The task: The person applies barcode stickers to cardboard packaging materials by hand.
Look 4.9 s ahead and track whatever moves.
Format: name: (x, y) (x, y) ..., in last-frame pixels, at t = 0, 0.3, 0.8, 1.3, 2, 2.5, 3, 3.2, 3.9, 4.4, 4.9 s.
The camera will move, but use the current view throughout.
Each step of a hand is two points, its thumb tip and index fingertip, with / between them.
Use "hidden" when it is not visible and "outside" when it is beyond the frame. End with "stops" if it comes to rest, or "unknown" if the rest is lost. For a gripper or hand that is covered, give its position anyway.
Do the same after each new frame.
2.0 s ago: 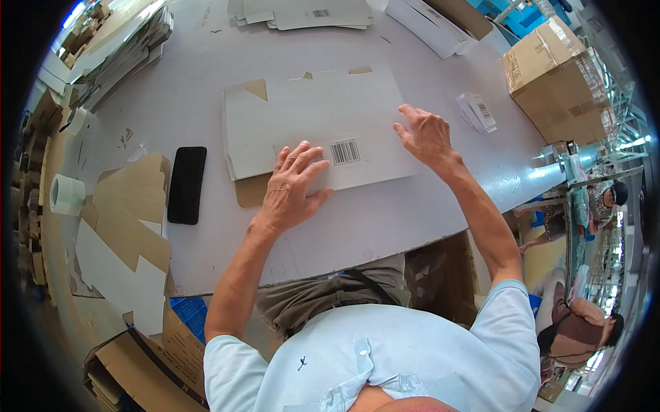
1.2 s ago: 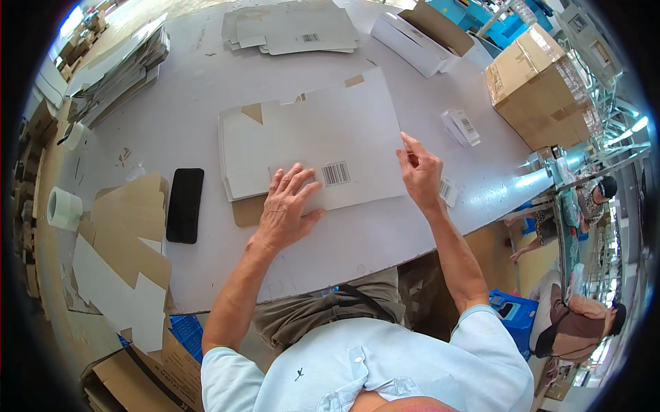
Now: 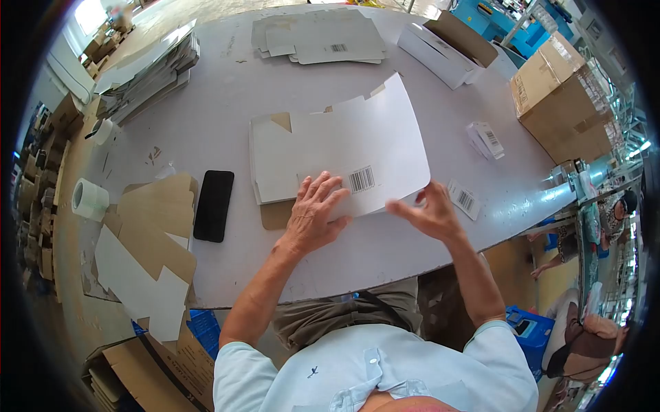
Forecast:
flat white cardboard box blank: (340, 152) (353, 113) (345, 18) (335, 54) stops
black smartphone: (213, 206) (213, 206) (213, 206) (213, 206) (223, 212) (224, 202) (226, 216) stops
white barcode sticker: (464, 200) (464, 200) (464, 200) (464, 200) (464, 200) (464, 200) (464, 200) (462, 205) (462, 201) (412, 216) (390, 225)
left hand: (345, 218)/(347, 192) (355, 226)/(349, 209) (350, 207)/(346, 192) (291, 204)/(280, 194) (239, 232)/(209, 216) (234, 211)/(211, 195) (361, 239)/(365, 220) (409, 244)/(413, 230) (408, 233)/(409, 229) (398, 219)/(400, 222) (378, 231)/(376, 230)
right hand: (397, 200)/(398, 180) (419, 152)/(429, 132) (379, 19)/(376, 21) (376, 110)/(373, 107) (405, 184)/(399, 183) (435, 183)/(430, 182) (486, 194)/(488, 190) (465, 215)/(471, 201) (472, 211)/(469, 209) (447, 231)/(452, 219) (422, 222)/(417, 225)

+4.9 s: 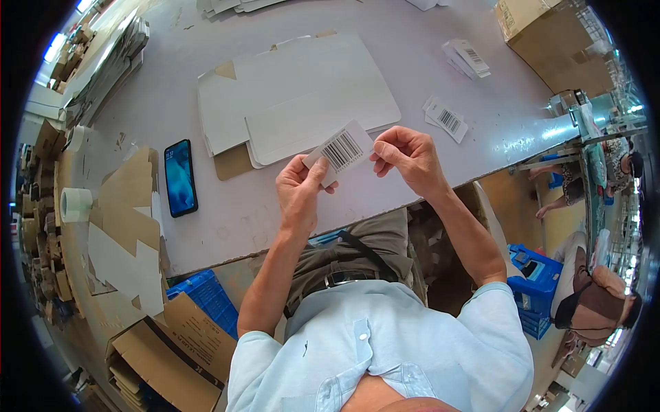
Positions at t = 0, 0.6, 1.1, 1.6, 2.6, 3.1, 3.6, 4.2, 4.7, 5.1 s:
white barcode sticker: (340, 151) (343, 174) (335, 166) (338, 163) (342, 172) (344, 174) stops
left hand: (326, 160)/(327, 159) (324, 164)/(326, 158) (319, 163)/(324, 162) (323, 164)/(326, 167) (327, 167)/(331, 174) stops
right hand: (378, 142)/(375, 147) (341, 160)/(334, 163) (334, 165)/(329, 167) (336, 167)/(333, 169) (337, 171)/(337, 173) (343, 171)/(341, 175) stops

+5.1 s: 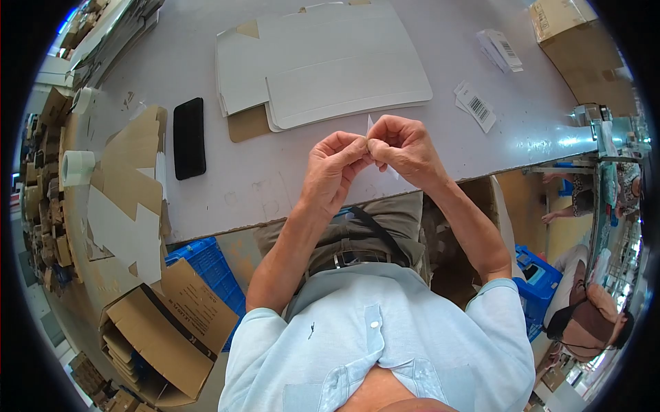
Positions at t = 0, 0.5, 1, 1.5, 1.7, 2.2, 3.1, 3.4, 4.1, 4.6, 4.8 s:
white barcode sticker: (378, 146) (370, 131) (371, 133) (370, 133) (369, 130) (369, 132) (392, 154) (365, 112) (322, 99) (353, 123) (356, 97)
white sticker backing paper: hidden hidden hidden hidden hidden hidden (409, 153) (470, 199) hidden hidden hidden
left hand: (361, 139)/(365, 143) (362, 146)/(362, 141) (355, 140)/(360, 139) (359, 140)/(363, 141) (361, 143)/(360, 140) (366, 148)/(361, 136) (383, 145)/(384, 146) (339, 123)/(343, 122) (337, 139)/(335, 134) (322, 126)/(314, 121) (321, 100)/(319, 105)
right hand: (372, 143)/(369, 147) (373, 142)/(372, 145) (370, 143)/(366, 145) (372, 145)/(369, 147) (372, 143)/(370, 145) (372, 143)/(371, 146) (413, 152)/(410, 149) (485, 206)/(482, 208) (348, 122)/(348, 127) (385, 131)/(389, 136) (386, 99)/(393, 105)

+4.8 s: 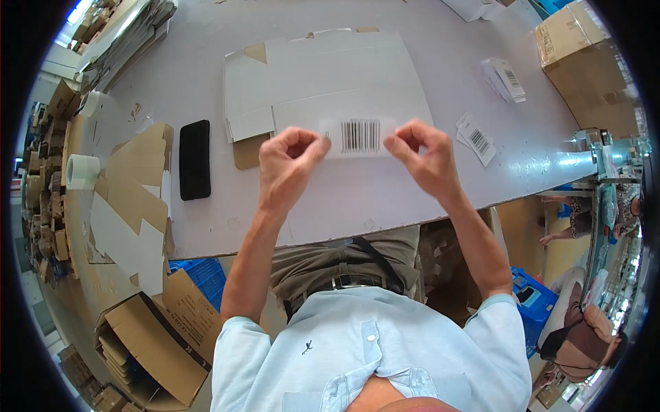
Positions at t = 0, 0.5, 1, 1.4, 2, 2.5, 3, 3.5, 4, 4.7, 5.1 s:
flat white cardboard box blank: (326, 88) (326, 88) (326, 88) (326, 88) (326, 88) (327, 84) (340, 81) outside outside stops
white barcode sticker: (359, 137) (346, 110) (345, 109) (345, 110) (345, 110) (344, 104) (353, 100) outside outside stops
left hand: (325, 140)/(322, 143) (321, 116)/(315, 124) (321, 114)/(314, 123) (329, 120)/(319, 108) (322, 157)/(320, 128) (311, 135)/(310, 128) (315, 143)/(314, 134) (319, 146)/(318, 128) (327, 153)/(329, 129) (339, 159)/(343, 151) (391, 197)/(395, 193)
right hand: (388, 140)/(394, 145) (366, 105)/(376, 112) (363, 106)/(377, 113) (360, 113)/(376, 88) (402, 145)/(405, 120) (419, 87)/(429, 74) (436, 78)/(438, 63) outside outside (477, 154)/(485, 145) (482, 151)/(483, 153)

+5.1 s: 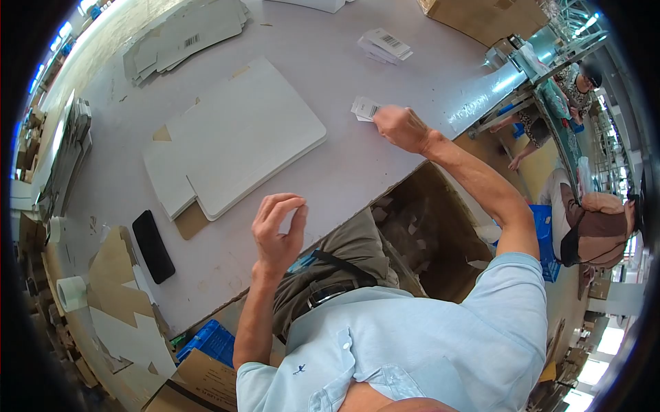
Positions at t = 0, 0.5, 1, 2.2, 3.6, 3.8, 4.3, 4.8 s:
white barcode sticker: (367, 109) (373, 110) (369, 122) (270, 188) (287, 218) (290, 218) (287, 212) (289, 217)
left hand: (302, 207)/(300, 202) (328, 207)/(330, 203) (328, 194)/(331, 190) (265, 201)/(257, 191) (257, 208)/(258, 203) (258, 207)/(258, 204) (258, 207)/(261, 208) (259, 207)/(262, 208)
right hand: (382, 122)/(384, 123) (389, 126)/(393, 122) (393, 127)/(389, 123) (278, 184)/(280, 188) (265, 205)/(265, 207) (266, 206)/(267, 208) stops

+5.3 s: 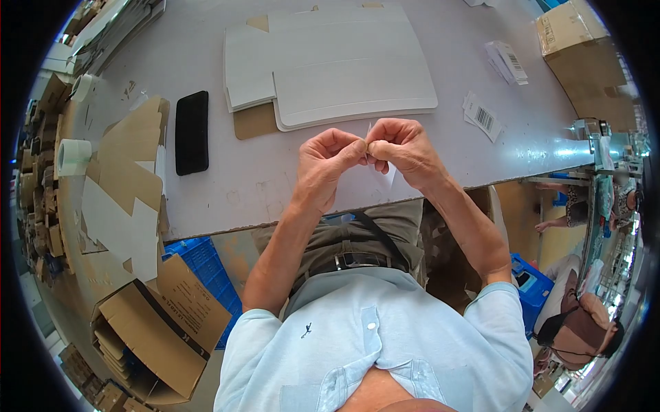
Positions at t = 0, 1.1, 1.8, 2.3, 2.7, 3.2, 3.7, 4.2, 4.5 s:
white barcode sticker: (378, 163) (364, 145) (366, 147) (365, 151) (367, 147) (367, 150) (366, 146) (360, 143) (355, 148)
left hand: (359, 142)/(361, 145) (351, 150)/(348, 139) (348, 147)/(349, 140) (347, 148)/(350, 145) (351, 151)/(351, 147) (352, 155)/(356, 153) (343, 146)/(347, 147) (350, 148)/(351, 142) (340, 150)/(340, 150)
right hand: (370, 146)/(368, 150) (358, 147)/(357, 150) (358, 145)/(359, 146) (360, 150)/(357, 153) (363, 150)/(360, 152) (367, 158)/(365, 159) (383, 145)/(382, 147) (377, 151)/(374, 151) (378, 144)/(374, 143)

